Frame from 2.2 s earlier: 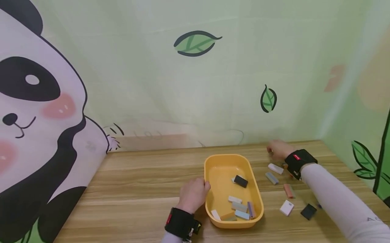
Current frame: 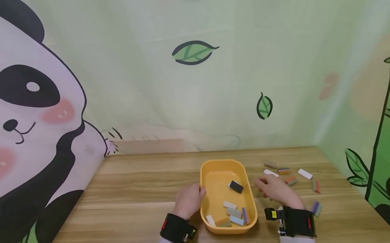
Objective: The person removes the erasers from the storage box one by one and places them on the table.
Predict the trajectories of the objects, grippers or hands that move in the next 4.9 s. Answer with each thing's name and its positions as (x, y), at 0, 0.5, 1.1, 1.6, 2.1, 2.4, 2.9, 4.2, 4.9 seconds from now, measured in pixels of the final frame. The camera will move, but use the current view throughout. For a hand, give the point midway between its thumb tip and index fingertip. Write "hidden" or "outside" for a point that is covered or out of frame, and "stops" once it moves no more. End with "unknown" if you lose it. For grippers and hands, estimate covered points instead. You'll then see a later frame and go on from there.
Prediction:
small white eraser: (211, 220) (211, 220) (211, 220) hidden hidden hidden hidden (190, 180) hidden
left hand: (199, 186) (200, 186) (206, 179) (210, 208) (213, 212) (213, 214) (211, 213) (190, 178) (158, 182)
right hand: (248, 178) (243, 182) (243, 182) (243, 182) stops

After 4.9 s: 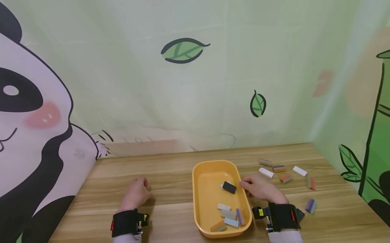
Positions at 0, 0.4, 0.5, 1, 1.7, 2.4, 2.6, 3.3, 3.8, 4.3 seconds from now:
orange and green eraser: (218, 227) (218, 227) (218, 227) (218, 227) (218, 227) hidden hidden (198, 197) (162, 188) (163, 192)
left hand: (151, 184) (150, 187) (151, 187) (154, 175) (213, 198) (217, 214) (216, 214) (200, 193) (169, 186) (165, 189)

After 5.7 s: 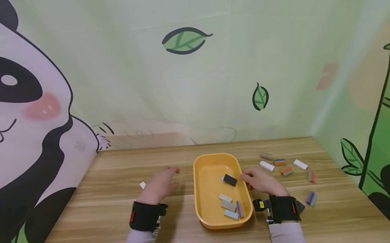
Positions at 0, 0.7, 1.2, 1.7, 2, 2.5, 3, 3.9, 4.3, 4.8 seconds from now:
gray eraser: (229, 206) (229, 206) (232, 208) (224, 199) (219, 194) (211, 186) (162, 170) (125, 183) (127, 187) (128, 189)
left hand: (178, 174) (228, 200) (224, 199) (225, 201) (223, 199) (208, 183) (166, 167) (130, 178) (131, 181) (133, 183)

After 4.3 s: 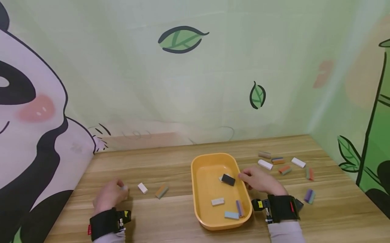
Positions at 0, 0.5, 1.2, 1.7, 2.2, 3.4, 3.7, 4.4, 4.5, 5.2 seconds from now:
white sleeved eraser: (218, 201) (218, 201) (218, 201) (218, 201) (218, 201) hidden hidden (161, 171) (157, 171) (159, 180)
left hand: (129, 182) (131, 185) (140, 168) (178, 168) (209, 182) (218, 196) (212, 187) (163, 170) (160, 171) (159, 177)

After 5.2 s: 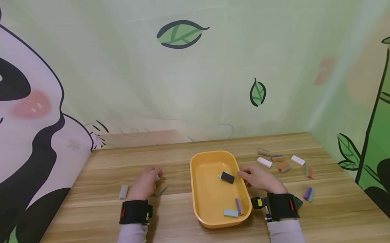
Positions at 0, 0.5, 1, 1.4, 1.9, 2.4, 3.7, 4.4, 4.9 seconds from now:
light blue eraser: (230, 213) (230, 213) (230, 213) (230, 213) (230, 213) (233, 212) (226, 200) (184, 194) (134, 200)
left hand: (158, 175) (162, 171) (165, 166) (194, 172) (228, 202) (226, 203) (221, 195) (184, 187) (141, 194)

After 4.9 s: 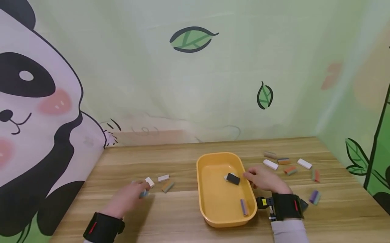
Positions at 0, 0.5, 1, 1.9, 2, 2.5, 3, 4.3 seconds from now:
left hand: (150, 190) (148, 190) (149, 192) (198, 175) (206, 174) (228, 171) (231, 173) (226, 170)

